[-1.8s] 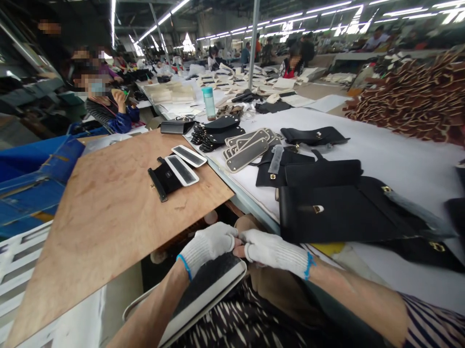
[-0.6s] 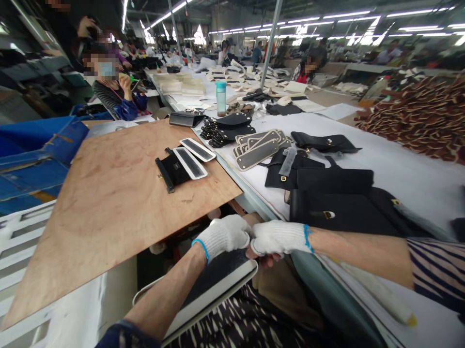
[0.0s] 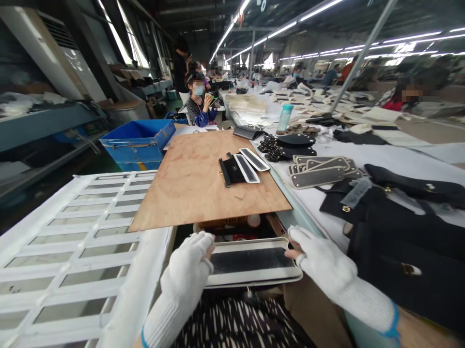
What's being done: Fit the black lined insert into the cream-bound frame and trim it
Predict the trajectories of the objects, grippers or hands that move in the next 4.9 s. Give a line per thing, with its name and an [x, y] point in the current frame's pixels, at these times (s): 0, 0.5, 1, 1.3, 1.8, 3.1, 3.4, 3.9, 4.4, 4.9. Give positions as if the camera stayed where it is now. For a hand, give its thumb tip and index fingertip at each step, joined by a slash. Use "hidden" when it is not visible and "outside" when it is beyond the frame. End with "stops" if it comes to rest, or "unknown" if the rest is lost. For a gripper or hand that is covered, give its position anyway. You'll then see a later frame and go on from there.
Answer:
black bag piece with cream-bound lined panel: [246, 262] [234, 264] [233, 264] [235, 263] [230, 266] [249, 263] stops
left hand: [209, 244]/[215, 238] [202, 255]/[214, 243] [201, 258]/[214, 255] [200, 261]/[214, 257] [211, 259]/[223, 252] [238, 249]/[237, 251] [257, 243]/[262, 241] [262, 245]/[264, 250] [268, 247]/[265, 254] [235, 238]/[233, 246]
right hand: [290, 250]/[286, 240] [234, 244]/[225, 247] [232, 245]/[224, 248] [223, 246]/[223, 253] unknown

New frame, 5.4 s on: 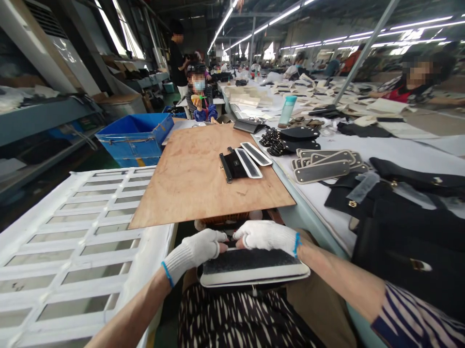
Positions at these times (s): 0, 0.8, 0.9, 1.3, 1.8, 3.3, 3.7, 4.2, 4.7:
black bag piece with cream-bound lined panel: [253, 264] [248, 262] [247, 262] [247, 255] [247, 261] [256, 264] [253, 262] stops
left hand: [225, 251]/[231, 252] [205, 301]/[217, 287] [205, 301]/[216, 287] [204, 289]/[216, 287] [200, 295]/[203, 274] [212, 279]/[217, 278] [195, 303]/[215, 297] [196, 299]/[213, 283] [204, 287]/[219, 287]
right hand: [243, 248]/[244, 253] [285, 278]/[286, 289] [286, 278]/[286, 290] [293, 277]/[279, 277] unknown

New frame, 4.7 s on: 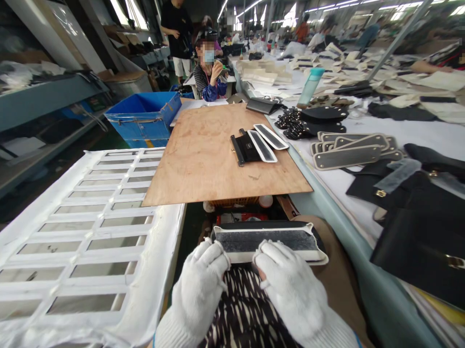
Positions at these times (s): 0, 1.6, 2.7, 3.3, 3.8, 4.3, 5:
left hand: [216, 265]/[231, 266] [226, 276]/[242, 257] [257, 274]/[264, 266] [272, 287]/[277, 256] [262, 282]/[277, 260] [265, 268]/[273, 262] [269, 263]/[283, 259]
right hand: [270, 266]/[256, 268] [256, 254]/[253, 262] [287, 255]/[280, 258] [296, 260]/[287, 264] [304, 282]/[285, 266] [307, 278]/[288, 260] [312, 265]/[302, 263]

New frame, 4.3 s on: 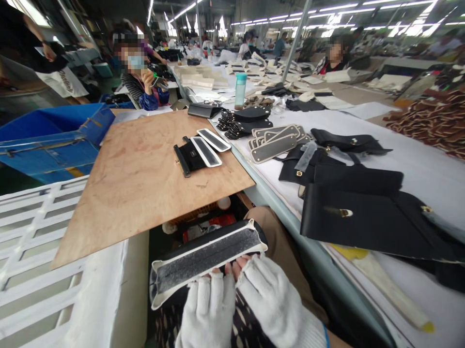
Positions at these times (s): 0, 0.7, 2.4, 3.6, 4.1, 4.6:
yellow forked tool with taped handle: [371, 271] [371, 271] hidden hidden [283, 271] [279, 272]
left hand: [217, 283]/[225, 272] [222, 275]/[233, 266] unknown
right hand: [246, 282]/[232, 268] [253, 263]/[247, 263] unknown

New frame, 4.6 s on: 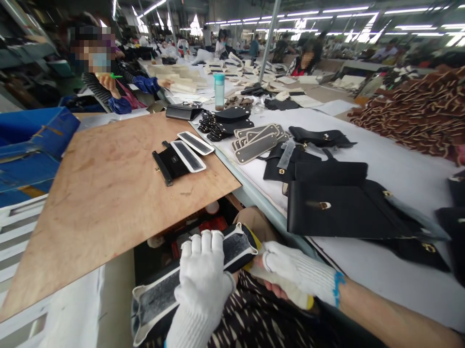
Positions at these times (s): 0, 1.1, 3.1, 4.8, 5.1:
yellow forked tool with taped handle: [270, 272] [284, 267] [269, 271] [285, 248] [285, 244]
left hand: [230, 259]/[218, 240] [237, 258]/[221, 234] [241, 263]/[221, 233] unknown
right hand: [252, 255]/[264, 281] [272, 260]/[287, 286] [254, 255]/[264, 282] [285, 248]/[292, 258] unknown

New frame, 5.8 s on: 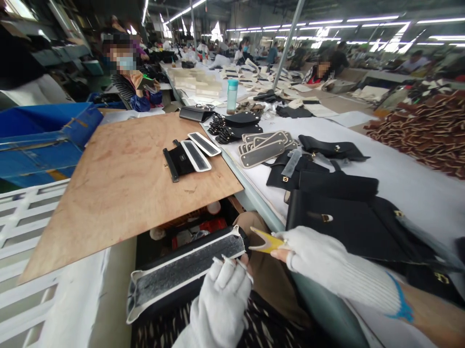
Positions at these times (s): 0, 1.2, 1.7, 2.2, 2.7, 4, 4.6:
yellow forked tool with taped handle: [280, 245] [249, 219] [243, 219] [243, 224] [242, 224] [249, 234] [253, 232]
left hand: [228, 292]/[249, 270] [232, 271]/[231, 236] [230, 271]/[228, 236] [228, 276]/[222, 230] [234, 277]/[221, 234] [235, 268]/[226, 238] [237, 278]/[233, 239]
right hand: [279, 246]/[280, 247] [236, 210]/[246, 213] [225, 206]/[236, 210] [224, 213]/[238, 214] [219, 214]/[231, 213] [227, 216]/[241, 219] [242, 210]/[253, 219]

